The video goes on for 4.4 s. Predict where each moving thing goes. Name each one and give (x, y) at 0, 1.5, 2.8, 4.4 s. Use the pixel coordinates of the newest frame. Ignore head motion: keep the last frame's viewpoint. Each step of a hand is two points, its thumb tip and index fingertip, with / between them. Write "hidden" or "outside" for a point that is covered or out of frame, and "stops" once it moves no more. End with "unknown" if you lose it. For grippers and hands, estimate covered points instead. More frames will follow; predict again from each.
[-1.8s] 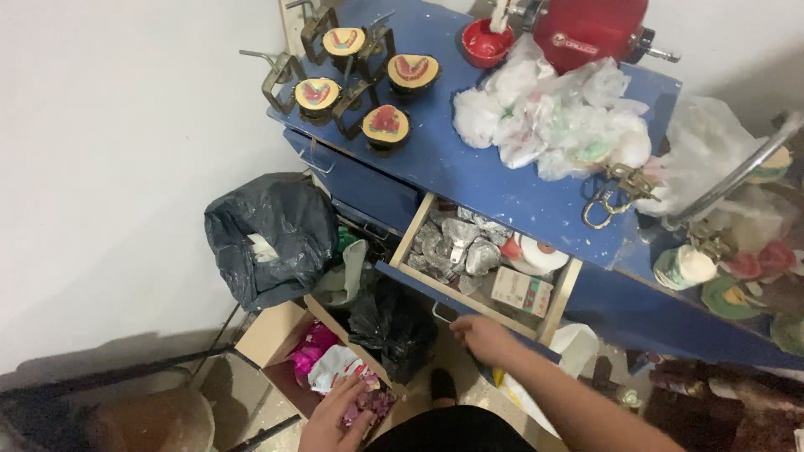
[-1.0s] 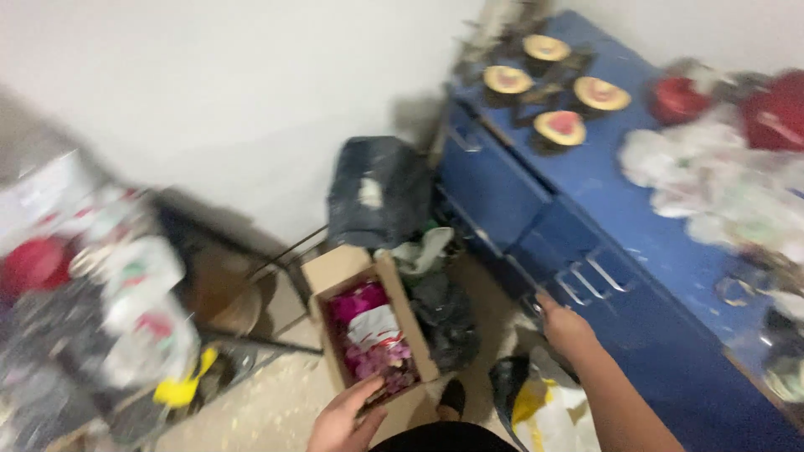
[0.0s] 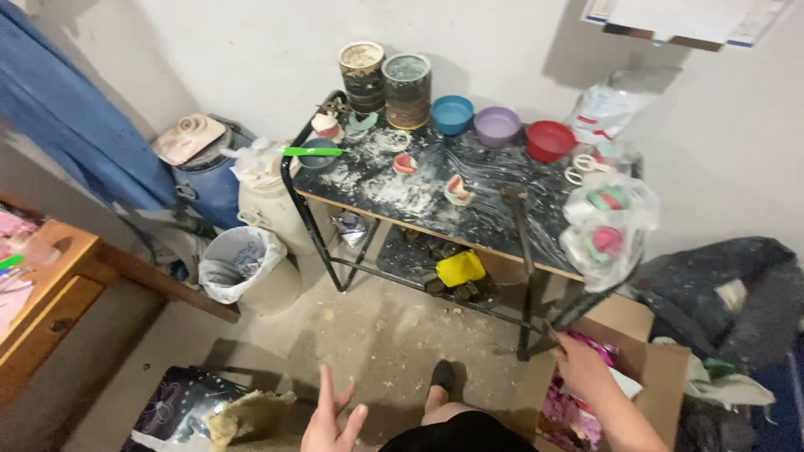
pink wax dental model: (404, 163) (410, 161) (69, 308) (35, 282)
cream and pink dental model: (457, 191) (461, 202) (84, 264) (51, 265)
thin metal knife: (554, 338) (488, 202) stops
left hand: (363, 405)/(321, 363) (410, 166)/(409, 136) (83, 308)/(46, 307) (46, 293)/(18, 273)
right hand: (555, 351)/(551, 334) (455, 216)/(478, 198) (109, 267)/(81, 260) (81, 269)/(49, 258)

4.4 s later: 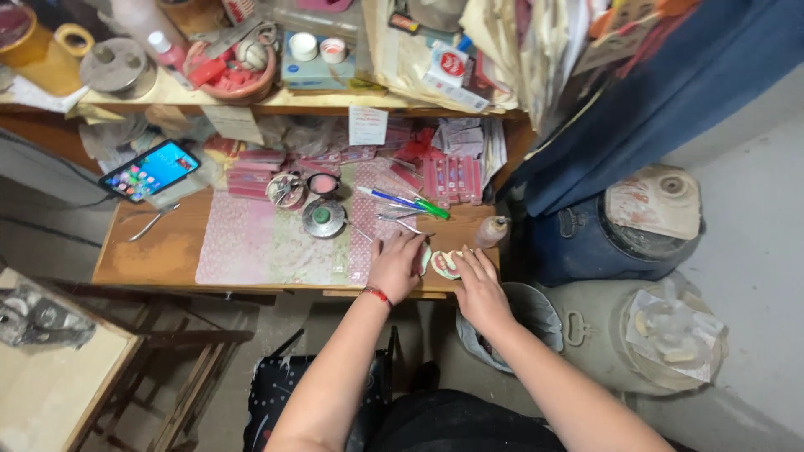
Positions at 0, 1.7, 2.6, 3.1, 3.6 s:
metal hammer: hidden outside outside (449, 368) (385, 324)
wooden tool drawer: (383, 294) (383, 294) (383, 294) (387, 304) (373, 398)
left hand: (417, 278)/(425, 235) outside (434, 344)/(423, 323) (394, 336)/(392, 314) (389, 436)/(389, 409)
right hand: (455, 290)/(454, 255) outside outside (475, 383)/(479, 390) (407, 344)/(407, 349)

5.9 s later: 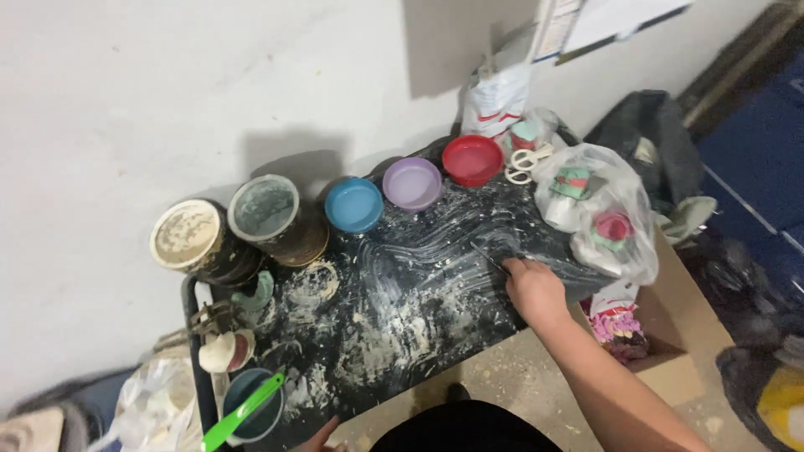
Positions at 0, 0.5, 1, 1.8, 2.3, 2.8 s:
thin metal knife: (500, 266) (411, 309) (307, 360) hidden hidden hidden
right hand: (511, 280)/(505, 264) (332, 366)/(333, 362) (436, 367)/(428, 359) (621, 391)/(625, 401) (608, 438)/(572, 368) (775, 425)/(634, 343)

